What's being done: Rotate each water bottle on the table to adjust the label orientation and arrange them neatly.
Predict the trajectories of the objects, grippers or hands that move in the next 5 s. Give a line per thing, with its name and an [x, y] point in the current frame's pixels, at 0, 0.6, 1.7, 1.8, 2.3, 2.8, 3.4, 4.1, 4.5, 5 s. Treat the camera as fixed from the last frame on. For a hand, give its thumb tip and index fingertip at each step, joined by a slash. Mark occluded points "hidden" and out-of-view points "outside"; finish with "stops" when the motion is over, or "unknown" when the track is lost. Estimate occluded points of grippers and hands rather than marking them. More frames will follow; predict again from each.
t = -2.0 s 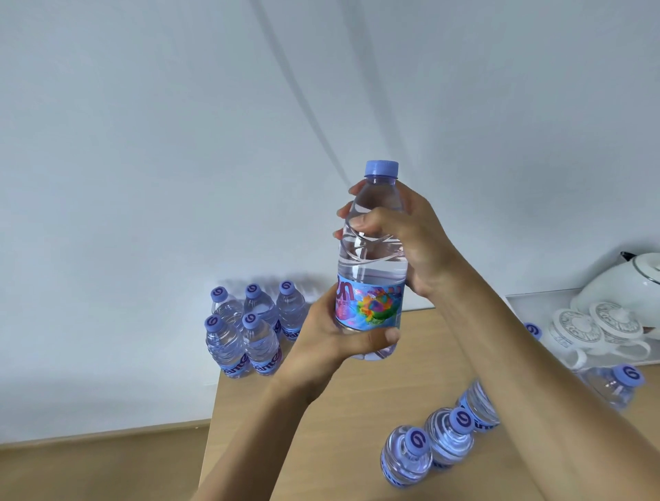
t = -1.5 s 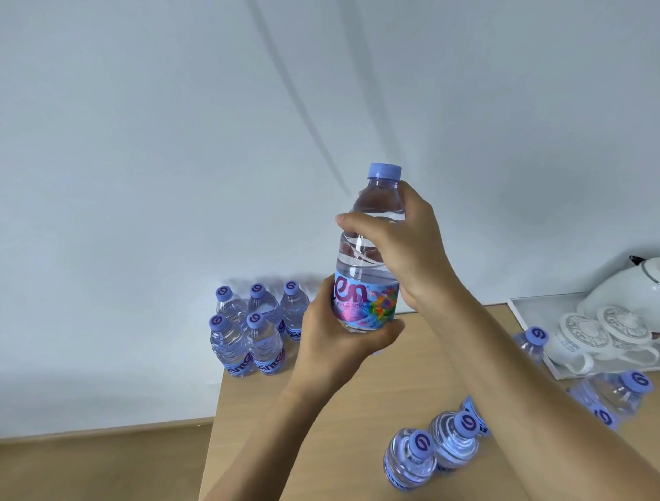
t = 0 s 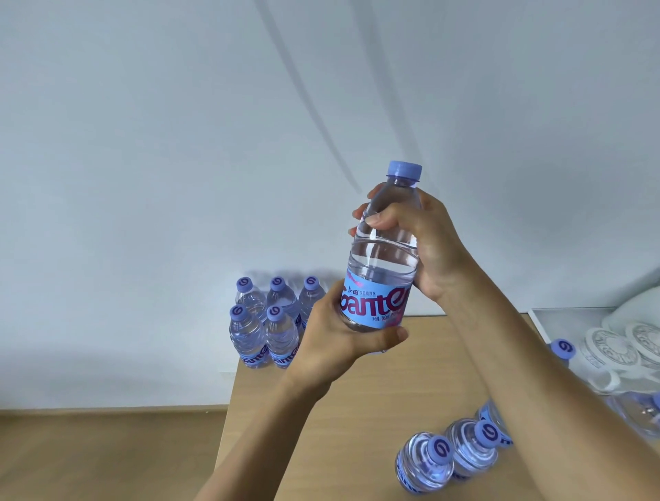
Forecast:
clear water bottle with blue cap: [382, 256] [359, 283] [322, 330] [322, 334] [312, 351] [310, 342] [313, 329] stops
left hand: [405, 337]/[380, 298] [379, 351]/[362, 313] [343, 381]/[326, 352] [343, 383]/[328, 354] [328, 392]/[314, 355] [326, 371]/[304, 363] [323, 363]/[307, 361] [347, 367]/[338, 364] [384, 397]/[382, 391] [371, 437]/[369, 431]
right hand: [370, 225]/[371, 210] [356, 250]/[346, 231] [308, 305]/[316, 299] [309, 312]/[321, 302] [302, 346]/[308, 331] [299, 344]/[306, 317] [300, 336]/[311, 308] [344, 339]/[361, 314] [403, 379]/[412, 362] [404, 459]/[416, 427]

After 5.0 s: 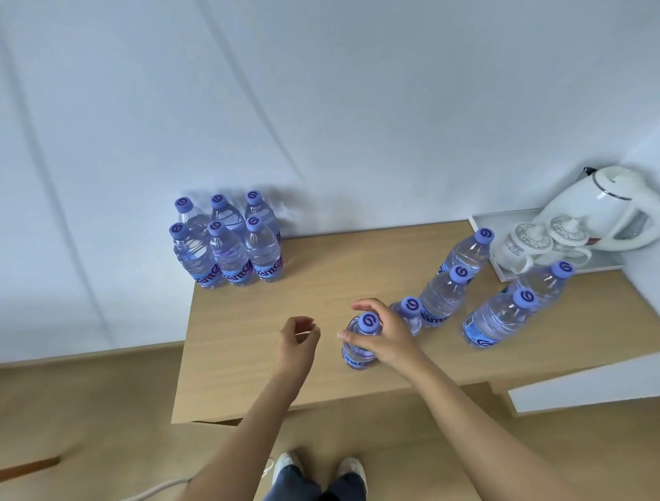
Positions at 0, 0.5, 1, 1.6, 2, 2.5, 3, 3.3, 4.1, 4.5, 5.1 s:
clear water bottle with blue cap: [361, 342] [345, 326] [289, 267] [279, 232] [274, 227] [262, 234] [249, 248] [244, 256] [245, 264] [223, 264] [241, 290]
left hand: [314, 326]/[313, 321] [333, 359]/[319, 318] [309, 295]/[283, 267] [288, 279]/[278, 230] [296, 295]/[266, 248] [271, 307]/[275, 267] [268, 316]/[256, 289] [252, 336]/[267, 293] [267, 332]/[247, 296] [236, 335]/[236, 296] [252, 347]/[242, 316]
right hand: [337, 333]/[349, 309] [313, 296]/[330, 305] [241, 213]/[262, 229] [221, 140]/[225, 163] [217, 131]/[225, 152] [192, 157]/[200, 173] [188, 176]/[206, 191] [188, 175]/[179, 180] [189, 194]/[212, 206] [170, 192]/[174, 216] [217, 233]/[213, 255]

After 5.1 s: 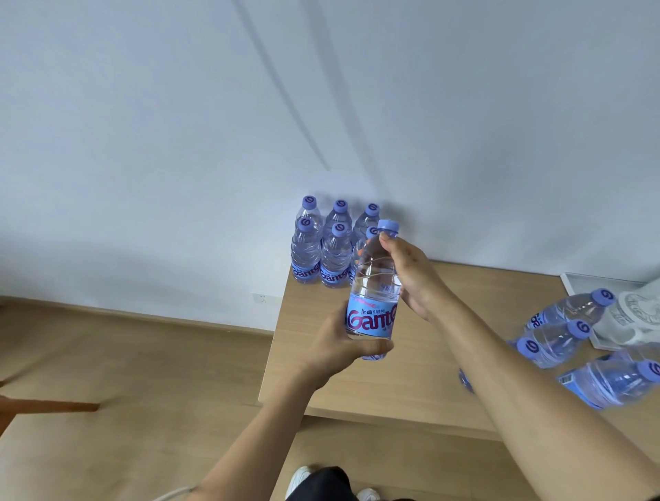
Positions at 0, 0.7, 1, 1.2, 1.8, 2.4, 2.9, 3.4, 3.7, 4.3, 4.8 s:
clear water bottle with blue cap: [375, 291] [316, 305] [301, 308] [298, 310] [300, 282] [301, 276] stops
clear water bottle with blue cap: [500, 362] [500, 362] [500, 362] [500, 362] [500, 362] [500, 362] [500, 362] [500, 362] [514, 365] [499, 349] [500, 299]
left hand: [390, 347]/[378, 316] [325, 352]/[317, 324] [311, 351]/[302, 317] [309, 346]/[298, 313] [308, 311]/[299, 283] [309, 305]/[298, 281] [327, 324]/[303, 299] [455, 369]/[436, 325] [500, 390]/[477, 345] [513, 399]/[484, 337] [511, 351]/[489, 308]
right hand: [377, 235]/[366, 254] [307, 268]/[305, 266] [295, 292]/[294, 284] [292, 299]/[291, 290] [293, 274]/[298, 256] [294, 270]/[300, 249] [327, 281]/[346, 252] [475, 299]/[494, 279] [506, 343]/[515, 323] [503, 318]/[507, 327] [509, 245]/[516, 267]

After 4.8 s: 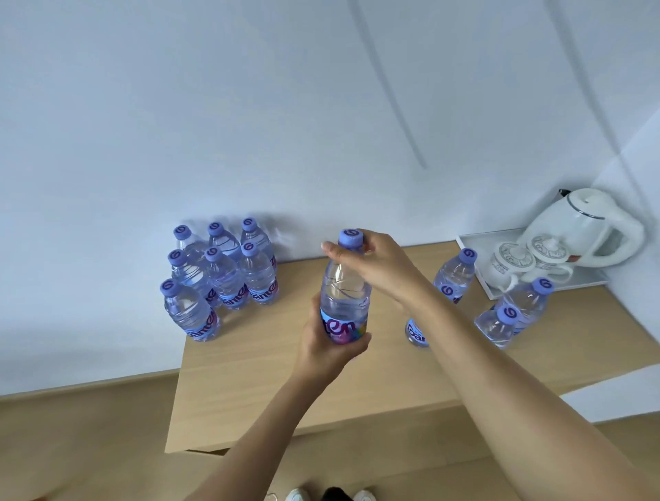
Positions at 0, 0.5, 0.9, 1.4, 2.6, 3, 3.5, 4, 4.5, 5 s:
clear water bottle with blue cap: [345, 291] [346, 284] [343, 271] [347, 271] [337, 269] [334, 265] [318, 269] [289, 277] [238, 310] [230, 340]
left hand: [369, 338]/[346, 301] [360, 350]/[360, 306] [369, 342]/[349, 292] [362, 341]/[353, 312] [353, 339]/[357, 296] [363, 338]/[343, 290] [340, 341]/[331, 300] [314, 345]/[300, 303] [261, 363]/[247, 327] [249, 380]/[231, 340]
right hand: [324, 241]/[342, 259] [325, 204]/[319, 223] [324, 194]/[328, 211] [330, 192]/[318, 208] [323, 189]/[309, 203] [311, 192]/[318, 211] [297, 195]/[292, 206] [263, 208]/[266, 221] [211, 282]/[214, 276] [206, 344]/[217, 323]

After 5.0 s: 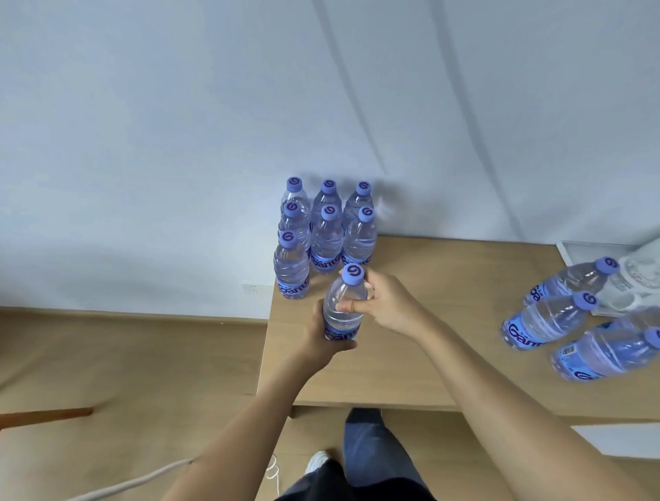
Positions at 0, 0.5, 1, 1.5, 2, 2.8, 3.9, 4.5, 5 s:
clear water bottle with blue cap: [344, 304] [338, 309] [335, 289] [333, 273] stops
clear water bottle with blue cap: [547, 320] [547, 320] [547, 320] [547, 320] [547, 320] [547, 320] [543, 318] [535, 284] [536, 265]
left hand: [356, 347]/[337, 304] [350, 341]/[333, 308] [342, 319]/[326, 294] [338, 302]/[320, 289] [335, 296]/[317, 289] [402, 326]/[383, 309] [560, 342]/[531, 306] [561, 322]/[528, 278] [556, 309]/[541, 294]
right hand: [335, 304]/[341, 284] [330, 315]/[333, 288] [328, 294]/[330, 267] [326, 275]/[329, 248] [322, 269]/[327, 242] [411, 303]/[435, 274] [544, 302]/[551, 290] [551, 238]/[550, 259] [557, 196]/[538, 217]

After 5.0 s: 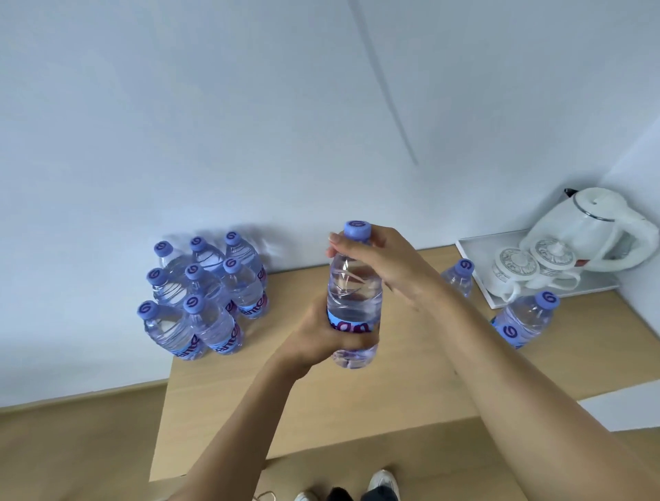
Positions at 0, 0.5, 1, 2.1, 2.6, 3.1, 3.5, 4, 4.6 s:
clear water bottle with blue cap: [355, 295] [332, 299] [332, 287] [328, 274] [325, 281] [327, 272] [322, 280] [322, 275] [297, 287]
left hand: [372, 338]/[364, 323] [344, 343]/[356, 304] [355, 337]/[341, 295] [350, 330]/[336, 295] [338, 338]/[354, 297] [349, 333]/[333, 291] [331, 338]/[348, 302] [344, 342]/[331, 308] [314, 352]/[311, 316]
right hand: [328, 237]/[332, 254] [305, 229]/[305, 248] [313, 213]/[319, 226] [307, 192]/[313, 215] [300, 204]/[301, 218] [306, 197]/[316, 212] [295, 203]/[300, 211] [300, 206]/[313, 213] [266, 223]/[276, 245]

